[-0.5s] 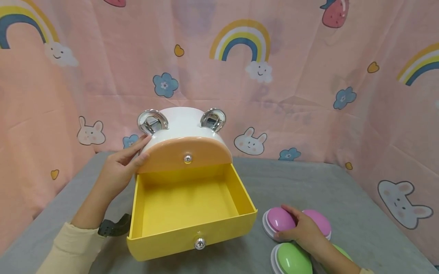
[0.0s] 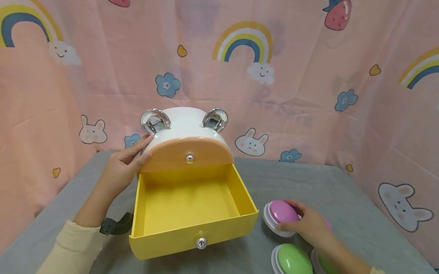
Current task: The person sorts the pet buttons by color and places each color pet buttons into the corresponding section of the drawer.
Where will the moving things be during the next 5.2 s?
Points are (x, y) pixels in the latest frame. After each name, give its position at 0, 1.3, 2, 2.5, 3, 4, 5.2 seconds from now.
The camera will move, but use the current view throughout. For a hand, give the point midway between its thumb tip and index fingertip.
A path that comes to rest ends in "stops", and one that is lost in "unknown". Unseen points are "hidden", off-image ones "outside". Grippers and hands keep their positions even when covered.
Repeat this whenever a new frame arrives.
pink pet button: (281, 216) (256, 178) (222, 182) (197, 190) (174, 198) (163, 209) (163, 213)
right hand: (284, 210) (262, 170) (228, 176) (202, 183) (180, 192) (169, 204) (170, 208)

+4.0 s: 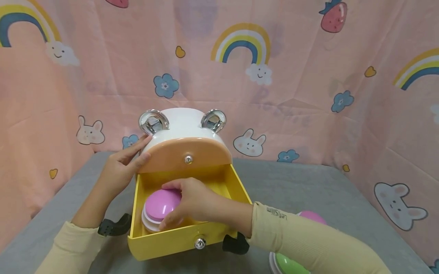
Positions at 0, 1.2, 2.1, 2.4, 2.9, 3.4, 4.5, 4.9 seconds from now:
right hand: (167, 204) (169, 209) (169, 210) (170, 209) (181, 204) (216, 200) (296, 207) (307, 206)

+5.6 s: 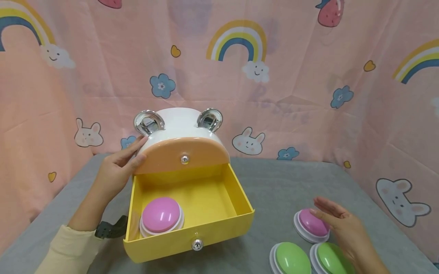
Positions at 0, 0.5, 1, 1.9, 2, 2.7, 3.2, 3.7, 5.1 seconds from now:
pink pet button: (312, 225) (312, 225) (312, 225) (312, 225) (312, 225) (313, 225) (312, 225) (312, 221) (273, 192)
right hand: (317, 202) (318, 202) (321, 206) (322, 216) (322, 217) (318, 217) (316, 218) (316, 213) (284, 183)

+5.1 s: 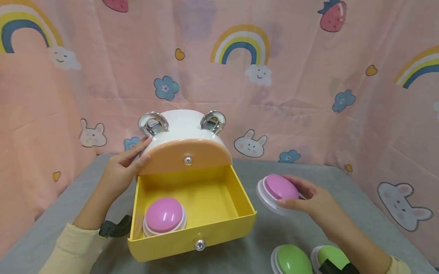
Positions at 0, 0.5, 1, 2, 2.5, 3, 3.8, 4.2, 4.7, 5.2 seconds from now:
pink pet button: (279, 193) (263, 181) (238, 181) (211, 189) (207, 197) (206, 200) (203, 205) stops
right hand: (285, 185) (269, 174) (244, 173) (217, 183) (212, 192) (209, 198) (206, 203) (207, 204) (209, 208) (219, 190)

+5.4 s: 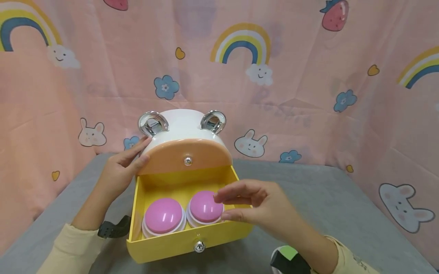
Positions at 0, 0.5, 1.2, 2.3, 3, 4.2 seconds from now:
yellow drawer: (189, 227) (189, 227) (189, 227) (189, 227) (186, 217) (185, 206)
right hand: (225, 204) (217, 253) (207, 260) (200, 246) (200, 234) (194, 221)

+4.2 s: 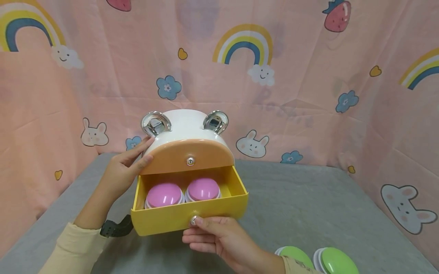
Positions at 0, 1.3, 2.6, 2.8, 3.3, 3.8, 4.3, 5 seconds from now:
yellow drawer: (190, 205) (189, 192) (187, 183) stops
right hand: (196, 221) (194, 202) (194, 188) (193, 187) (192, 188) (193, 187) (197, 187) (229, 221)

